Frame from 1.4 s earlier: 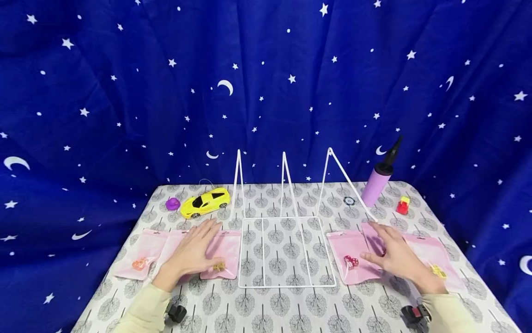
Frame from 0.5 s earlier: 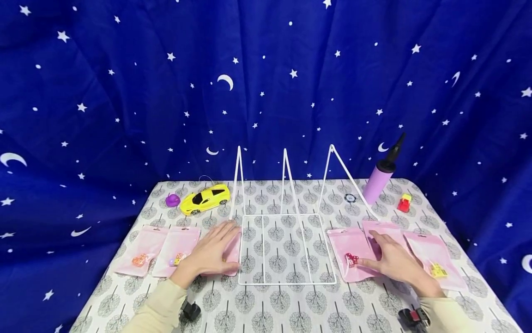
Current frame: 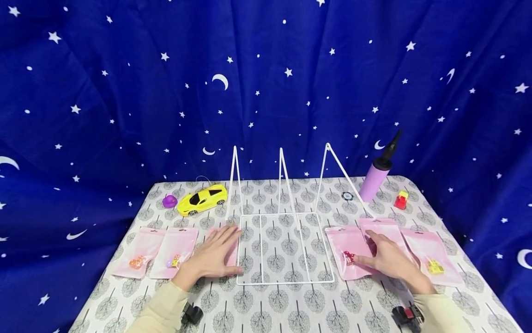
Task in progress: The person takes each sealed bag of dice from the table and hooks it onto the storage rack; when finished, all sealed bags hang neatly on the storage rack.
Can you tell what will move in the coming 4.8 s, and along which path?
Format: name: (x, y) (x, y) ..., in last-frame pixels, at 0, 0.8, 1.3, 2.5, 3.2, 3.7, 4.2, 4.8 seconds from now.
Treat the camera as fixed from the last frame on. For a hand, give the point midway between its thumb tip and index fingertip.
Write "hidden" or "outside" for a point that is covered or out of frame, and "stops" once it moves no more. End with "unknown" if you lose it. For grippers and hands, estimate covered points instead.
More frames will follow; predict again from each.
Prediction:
pink bag of red dice: (350, 253) (350, 253) (349, 254) (355, 249) (363, 260) (369, 267) (376, 254) (375, 254)
right hand: (368, 245) (367, 247) (369, 253) (380, 243) (394, 251) (405, 256) (413, 246) (412, 247)

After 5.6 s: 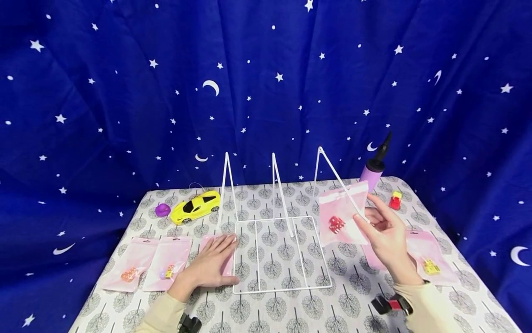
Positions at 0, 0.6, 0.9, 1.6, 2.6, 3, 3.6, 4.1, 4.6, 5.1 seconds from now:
pink bag of red dice: (343, 215) (321, 178) (320, 178) (323, 171) stops
pink bag of red dice: (373, 256) (373, 256) (373, 256) (373, 256) (373, 256) (373, 256) (379, 247) (380, 245) (378, 245) (372, 249)
right hand: (370, 207) (348, 173) (347, 178) (362, 205) (389, 237) (394, 237) (402, 238) (403, 235) (401, 230) (397, 235)

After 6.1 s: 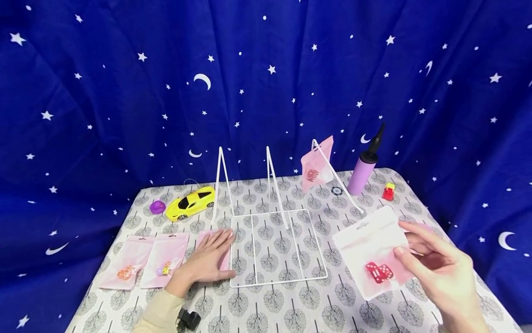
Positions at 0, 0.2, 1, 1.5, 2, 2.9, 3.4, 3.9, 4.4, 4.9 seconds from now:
pink bag of red dice: (374, 252) (375, 249) (372, 245) (347, 215) (321, 174) (319, 169) stops
pink bag of yellow dice: (424, 228) (424, 228) (424, 228) (424, 228) (424, 228) (424, 228) (424, 228) (424, 228) (424, 228) (411, 244)
right hand: (408, 240) (410, 236) (407, 231) (374, 204) (346, 167) (368, 180) (400, 201) (419, 219) (434, 235) (436, 237)

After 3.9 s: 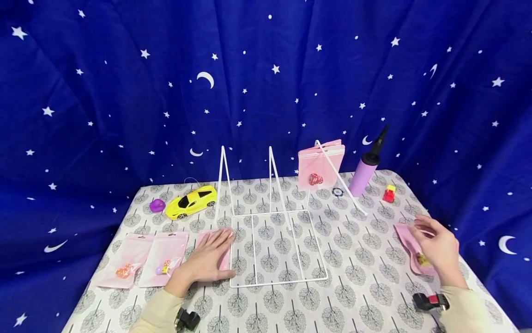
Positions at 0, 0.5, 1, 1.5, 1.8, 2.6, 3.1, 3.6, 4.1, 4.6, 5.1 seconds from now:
pink bag of yellow dice: (415, 249) (415, 249) (421, 249) (419, 248) (418, 248) (415, 247) (415, 247) (407, 240) (384, 243) (350, 255) (313, 267)
right hand: (420, 222) (434, 237) (437, 240) (436, 240) (434, 239) (438, 234) (438, 229) (431, 220) (408, 224) (372, 235) (336, 243)

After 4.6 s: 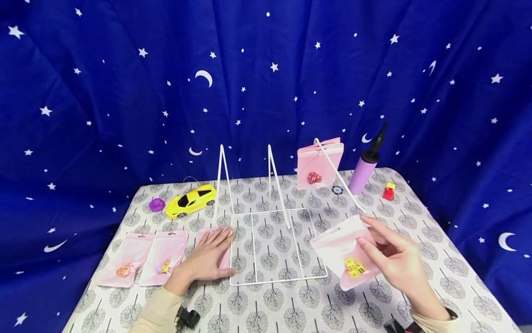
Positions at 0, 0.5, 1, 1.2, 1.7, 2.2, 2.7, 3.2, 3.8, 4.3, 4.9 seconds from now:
pink bag of yellow dice: (348, 253) (311, 264) (301, 259) (300, 258) (299, 257) (281, 217) (273, 177) stops
right hand: (371, 232) (335, 241) (331, 233) (330, 231) (327, 229) (309, 194) (298, 159) (298, 175) (319, 215) (326, 242) (324, 248)

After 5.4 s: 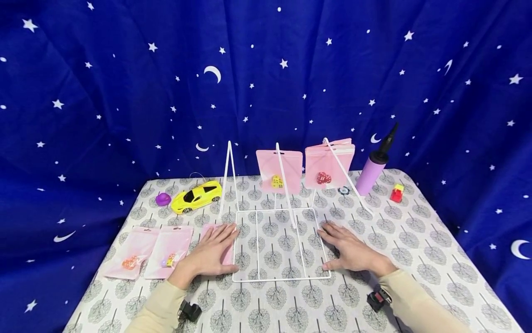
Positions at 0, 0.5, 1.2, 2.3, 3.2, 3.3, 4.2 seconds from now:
pink bag of yellow dice: (217, 247) (217, 247) (217, 247) (215, 249) (216, 256) (220, 258) (277, 283)
left hand: (248, 248) (247, 247) (220, 246) (215, 247) (218, 253) (222, 255) (271, 280)

